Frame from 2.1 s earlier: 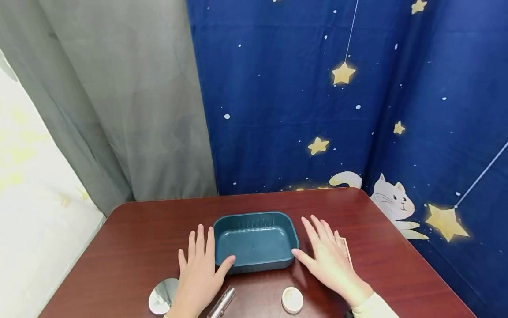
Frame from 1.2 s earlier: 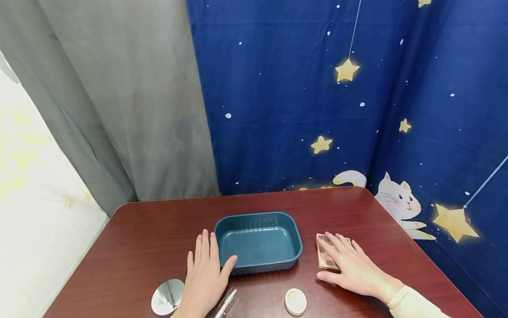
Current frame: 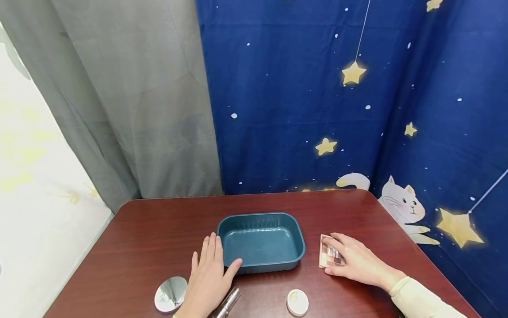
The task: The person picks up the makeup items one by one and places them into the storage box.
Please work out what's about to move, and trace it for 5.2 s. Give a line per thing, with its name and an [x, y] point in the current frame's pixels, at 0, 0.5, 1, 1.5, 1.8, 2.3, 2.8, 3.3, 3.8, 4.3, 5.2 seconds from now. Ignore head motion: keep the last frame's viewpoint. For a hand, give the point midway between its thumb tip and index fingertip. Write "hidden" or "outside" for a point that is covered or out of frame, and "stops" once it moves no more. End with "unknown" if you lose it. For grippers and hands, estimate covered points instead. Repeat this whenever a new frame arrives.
square eyeshadow palette: [336, 252] [334, 252] [331, 247] [330, 235] [326, 228] [311, 221] [297, 222] [285, 227] [278, 232] [275, 240] [276, 245]
right hand: [319, 254] [317, 254] [316, 248] [315, 237] [310, 230] [296, 224] [281, 224] [269, 230] [261, 236] [258, 244] [259, 249]

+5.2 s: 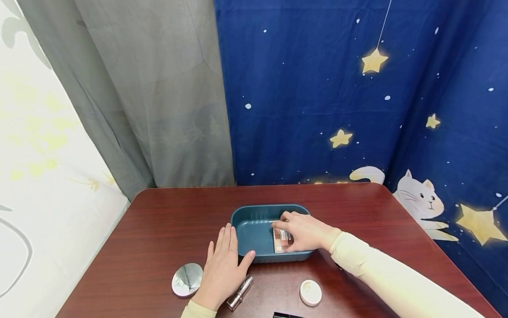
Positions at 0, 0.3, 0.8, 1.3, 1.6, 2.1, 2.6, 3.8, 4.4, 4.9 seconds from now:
right hand: [272, 241] [271, 241] [270, 242] [270, 242] [269, 241] [272, 234] [274, 235] [292, 236] [302, 247] [306, 264]

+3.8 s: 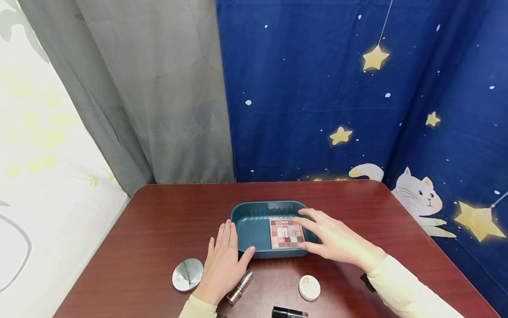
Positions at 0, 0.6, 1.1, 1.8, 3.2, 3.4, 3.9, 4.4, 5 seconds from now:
small round white concealer jar: [309, 287] [309, 287] [309, 287] [309, 287] [311, 289] [311, 287] [306, 277] [300, 260] [293, 236]
right hand: [292, 233] [302, 243] [306, 261] [302, 283] [300, 301] [299, 298] [294, 285] [288, 269] [282, 242]

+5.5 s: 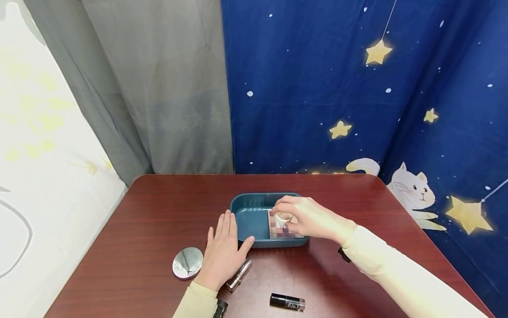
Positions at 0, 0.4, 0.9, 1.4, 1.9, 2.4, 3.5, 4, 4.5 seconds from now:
small round white concealer jar: [285, 216] [274, 208] [264, 205] [262, 204] [253, 209] [250, 213] [244, 213] stops
right hand: [273, 220] [265, 213] [254, 211] [254, 208] [244, 212] [240, 216] [236, 217] [237, 218] [239, 209]

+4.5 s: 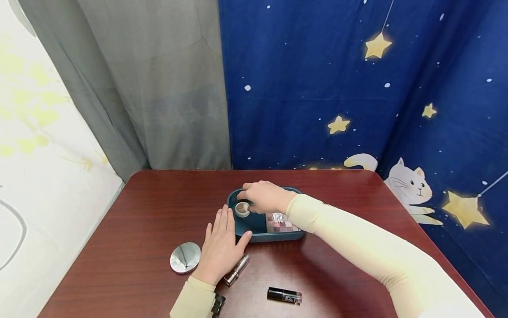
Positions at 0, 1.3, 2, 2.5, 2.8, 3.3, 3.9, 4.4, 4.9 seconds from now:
black makeup stick: [284, 295] [284, 295] [284, 295] [284, 295] [284, 295] [285, 296] [285, 294] [283, 284] [280, 258]
right hand: [237, 205] [250, 213] [265, 249] [274, 277] [275, 290] [278, 300] [279, 299] [278, 290] [273, 264]

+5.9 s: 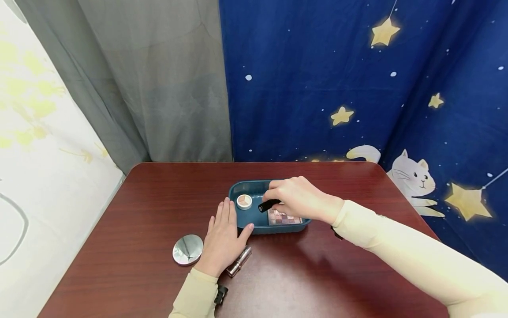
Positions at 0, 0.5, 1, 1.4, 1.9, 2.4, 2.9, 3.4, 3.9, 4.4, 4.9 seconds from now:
black makeup stick: [272, 202] [266, 195] [262, 197] [260, 200] [259, 203] stops
right hand: [263, 208] [257, 200] [256, 202] [254, 204] [253, 203] [252, 204] [253, 204] [253, 196] [263, 189] [278, 191] [292, 197]

